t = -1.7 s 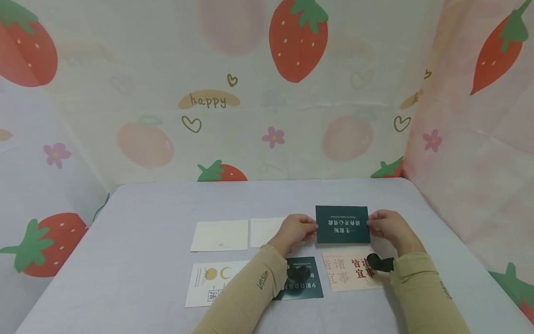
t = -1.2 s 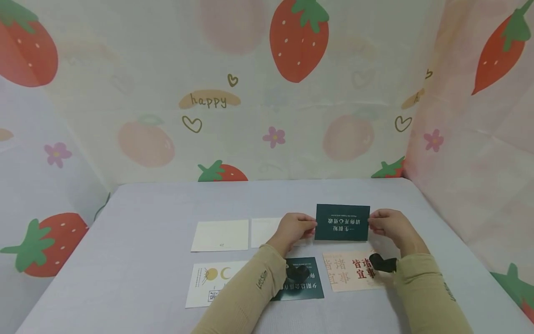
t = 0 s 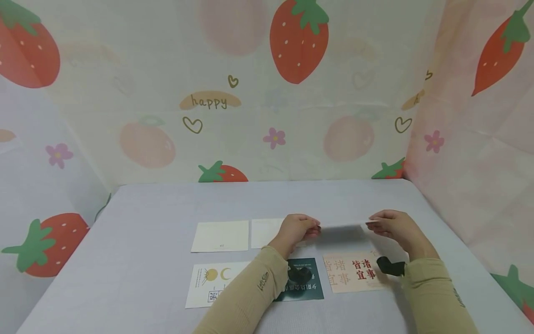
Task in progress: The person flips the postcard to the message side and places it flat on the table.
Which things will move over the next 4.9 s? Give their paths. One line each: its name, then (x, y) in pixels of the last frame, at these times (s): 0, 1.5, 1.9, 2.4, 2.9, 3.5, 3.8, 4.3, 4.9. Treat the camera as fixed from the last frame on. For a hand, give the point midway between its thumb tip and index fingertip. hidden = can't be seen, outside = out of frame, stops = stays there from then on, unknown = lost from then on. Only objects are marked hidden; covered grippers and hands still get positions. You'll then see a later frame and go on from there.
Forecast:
dark green postcard with short white text: (345, 225) (342, 223) (339, 225) (337, 227) (334, 228) stops
left hand: (311, 219) (308, 220) (305, 221) (302, 222) (300, 220) (299, 221) (299, 221) (300, 226) (306, 238)
right hand: (361, 216) (358, 217) (354, 217) (352, 218) (350, 222) (350, 223) (351, 223) (356, 226) (368, 234)

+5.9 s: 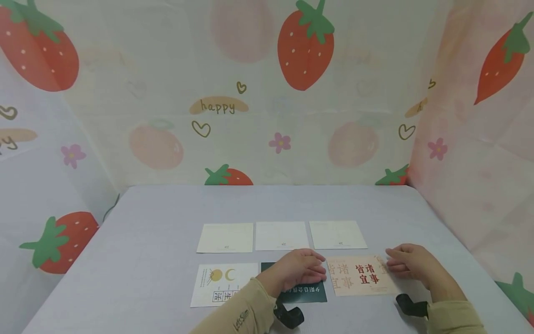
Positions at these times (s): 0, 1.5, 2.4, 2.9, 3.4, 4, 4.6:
pink postcard with red characters: (361, 276) (361, 275) (361, 268) (358, 262) (351, 252) (353, 248) (354, 245)
right hand: (375, 248) (373, 252) (374, 248) (370, 242) (366, 243) (368, 239) (369, 238)

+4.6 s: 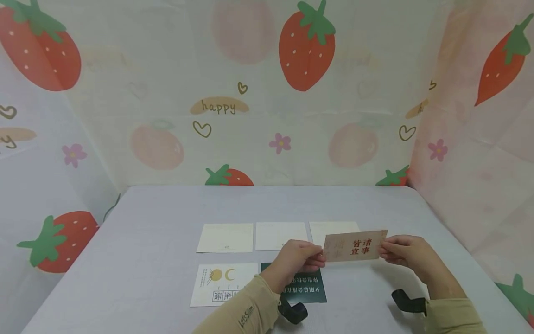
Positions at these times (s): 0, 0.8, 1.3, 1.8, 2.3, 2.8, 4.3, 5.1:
pink postcard with red characters: (355, 246) (354, 251) (352, 252) (350, 252) (350, 253) (352, 257) (359, 275) (358, 276)
left hand: (316, 246) (314, 247) (313, 245) (312, 244) (312, 244) (313, 245) (318, 261) (317, 261)
right hand: (370, 239) (368, 243) (367, 243) (365, 243) (366, 244) (366, 249) (373, 266) (374, 267)

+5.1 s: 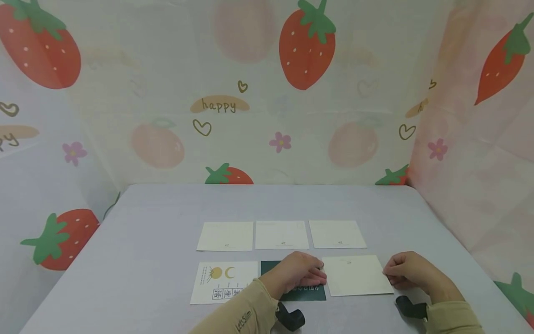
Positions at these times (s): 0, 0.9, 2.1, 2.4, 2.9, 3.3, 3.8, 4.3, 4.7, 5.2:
pink postcard with red characters: (357, 275) (347, 280) stops
dark green postcard with long white text: (300, 291) (300, 291) (300, 291) (300, 291) (300, 291) (300, 291) (300, 291) (291, 277) stops
left hand: (317, 259) (315, 250) (290, 238) (278, 238) (261, 241) (256, 246) stops
right hand: (373, 265) (373, 263) (346, 239) (336, 237) (320, 245) (316, 248) (314, 247) (317, 243) (316, 241) (311, 242)

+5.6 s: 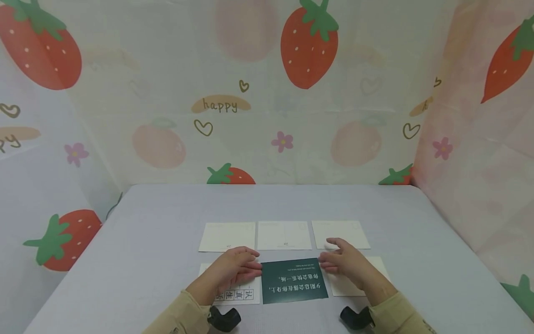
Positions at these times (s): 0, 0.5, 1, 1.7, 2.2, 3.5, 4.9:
dark green postcard with long white text: (294, 280) (293, 280) (294, 279) (295, 278) (295, 272) (292, 259) (291, 255)
right hand: (316, 240) (314, 244) (312, 253) (315, 253) stops

